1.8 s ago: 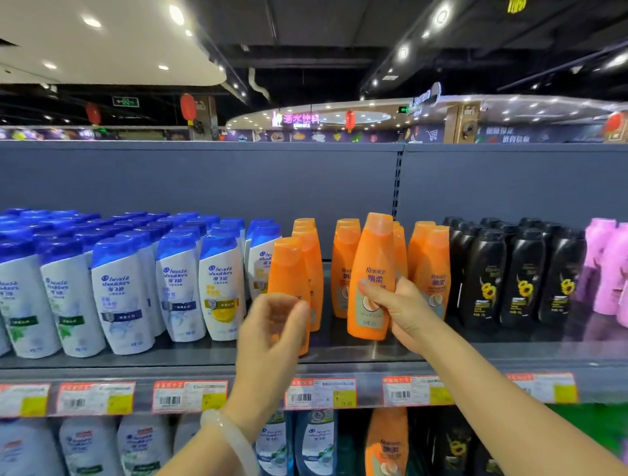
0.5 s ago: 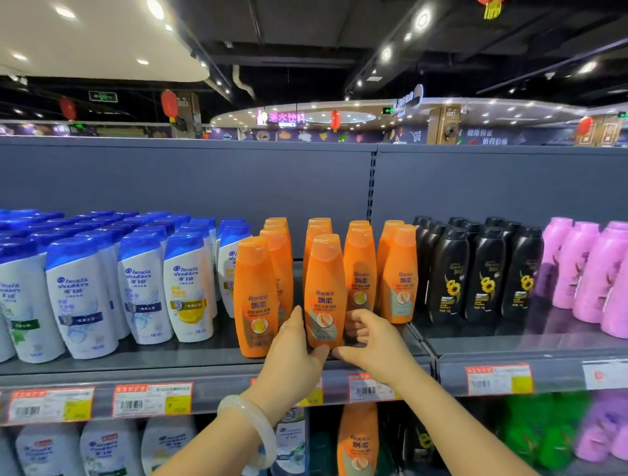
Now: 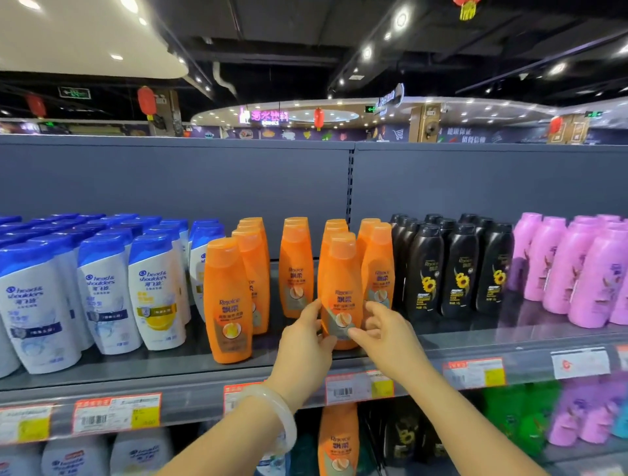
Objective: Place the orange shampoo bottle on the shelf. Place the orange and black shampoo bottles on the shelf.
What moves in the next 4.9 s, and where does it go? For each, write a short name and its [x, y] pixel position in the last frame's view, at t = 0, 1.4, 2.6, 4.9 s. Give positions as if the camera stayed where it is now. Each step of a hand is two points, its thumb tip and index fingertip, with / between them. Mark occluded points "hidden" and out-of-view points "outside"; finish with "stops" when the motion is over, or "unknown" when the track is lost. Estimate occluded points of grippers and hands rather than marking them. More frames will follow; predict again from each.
orange shampoo bottle with yellow emblem: [228, 300] [229, 298] [337, 283] hidden
orange shampoo bottle with coconut label: [341, 291] [387, 279] stops
left hand: [331, 331]/[331, 294] [227, 340]/[224, 306] [321, 324]/[318, 283] outside
right hand: [347, 325]/[352, 301] [249, 355]/[253, 306] [343, 338]/[347, 293] outside

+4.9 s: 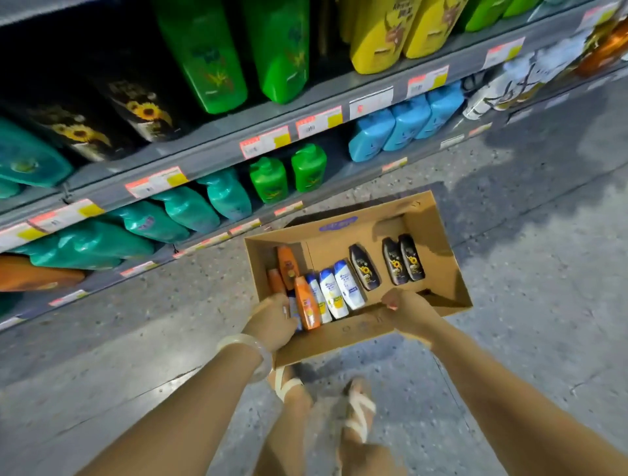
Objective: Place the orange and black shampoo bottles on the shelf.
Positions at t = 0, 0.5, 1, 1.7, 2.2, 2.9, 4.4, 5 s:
orange shampoo bottle with yellow emblem: [307, 302] [307, 302] [308, 298] [345, 158] hidden hidden hidden hidden
black sunflower shampoo bottle: [364, 267] [364, 267] [361, 265] [431, 131] hidden hidden hidden hidden
right hand: [384, 309]/[381, 307] [362, 282]/[367, 275] [356, 278]/[369, 260] [405, 160]/[440, 120] unknown

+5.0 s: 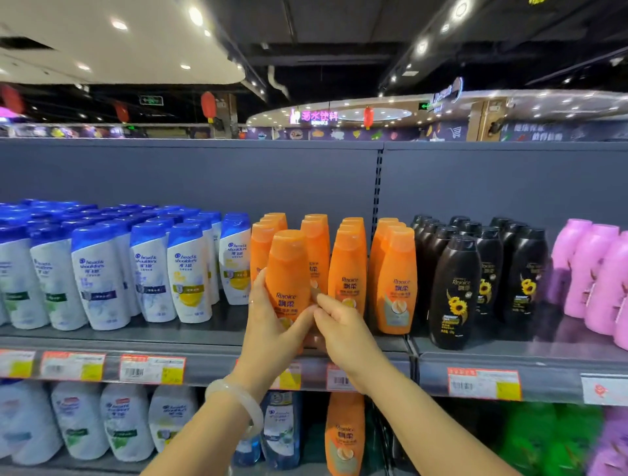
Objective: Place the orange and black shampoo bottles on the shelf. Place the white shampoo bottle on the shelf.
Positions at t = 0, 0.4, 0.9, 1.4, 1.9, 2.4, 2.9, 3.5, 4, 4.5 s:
orange shampoo bottle with yellow emblem: [289, 287] [267, 276] [307, 284] [309, 285] [342, 290] [348, 291] stops
left hand: [321, 306]/[281, 262] [295, 288]/[261, 256] [330, 299]/[299, 262] [312, 329]/[298, 279] [336, 321]/[332, 293] [348, 324]/[345, 292] [347, 327]/[340, 289] outside/[426, 454] outside outside
right hand: [313, 306]/[292, 291] [292, 316]/[288, 268] [367, 327]/[356, 293] [374, 351]/[356, 315] [360, 342]/[360, 303] [348, 338]/[358, 297] [350, 337]/[357, 298] [444, 440]/[428, 412] outside outside

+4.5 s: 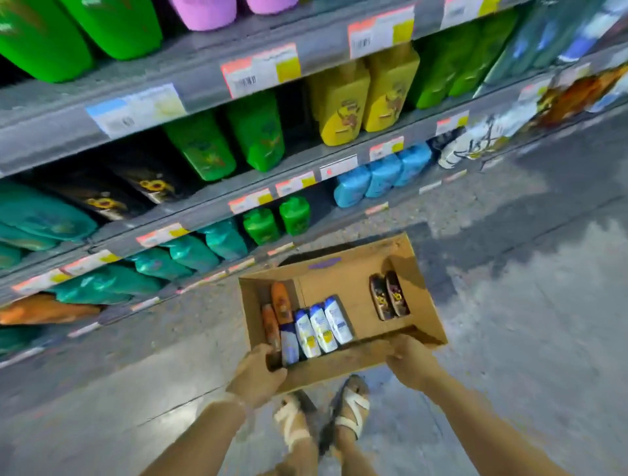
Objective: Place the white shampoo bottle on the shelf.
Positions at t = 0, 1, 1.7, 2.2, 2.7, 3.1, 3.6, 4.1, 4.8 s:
white shampoo bottle with lemon label: [307, 334] [304, 327] [313, 328] [311, 315] [290, 280] [171, 238] hidden hidden hidden
white shampoo bottle with lemon label: [323, 329] [323, 329] [328, 323] [331, 313] [315, 276] [229, 217] hidden hidden hidden
white shampoo bottle with blue label: [338, 321] [335, 317] [353, 318] [353, 318] [353, 318] [353, 318] hidden hidden hidden
left hand: [284, 369]/[273, 354] [315, 329]/[297, 331] [322, 330]/[304, 328] [319, 314]/[304, 311] [306, 285]/[287, 277] [213, 242]/[158, 225] unknown
right hand: [385, 350]/[388, 353] [328, 330]/[340, 313] [324, 334]/[337, 322] [325, 322]/[336, 309] [303, 287]/[319, 272] [220, 250]/[226, 192] unknown

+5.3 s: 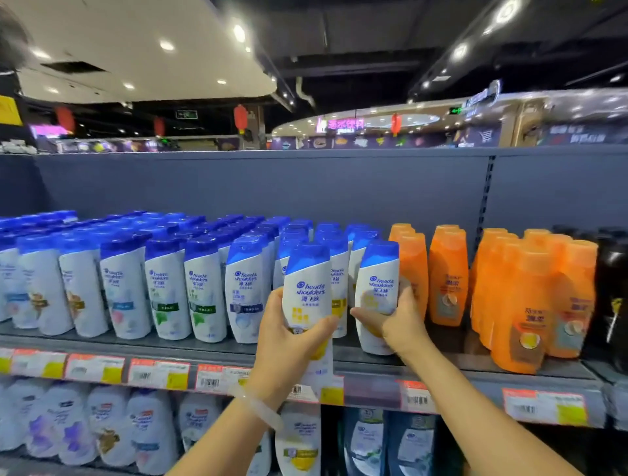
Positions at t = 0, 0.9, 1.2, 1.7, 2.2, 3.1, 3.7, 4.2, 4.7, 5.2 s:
white shampoo bottle with lemon label: [308, 310] [317, 302] [315, 303] [313, 304] [327, 291] [329, 296] hidden hidden hidden hidden
white shampoo bottle with lemon label: [377, 296] [375, 294] [371, 288] [370, 285] [369, 280] [369, 280] hidden hidden hidden hidden
left hand: [335, 319]/[311, 294] [338, 308]/[316, 281] [337, 308]/[315, 282] [336, 308]/[314, 283] [351, 297]/[326, 274] [394, 393]/[382, 362] outside unknown
right hand: [345, 312]/[375, 282] [372, 336]/[379, 325] [371, 323]/[387, 330] [371, 320]/[388, 322] [365, 330]/[355, 315] [389, 343]/[384, 331] outside unknown

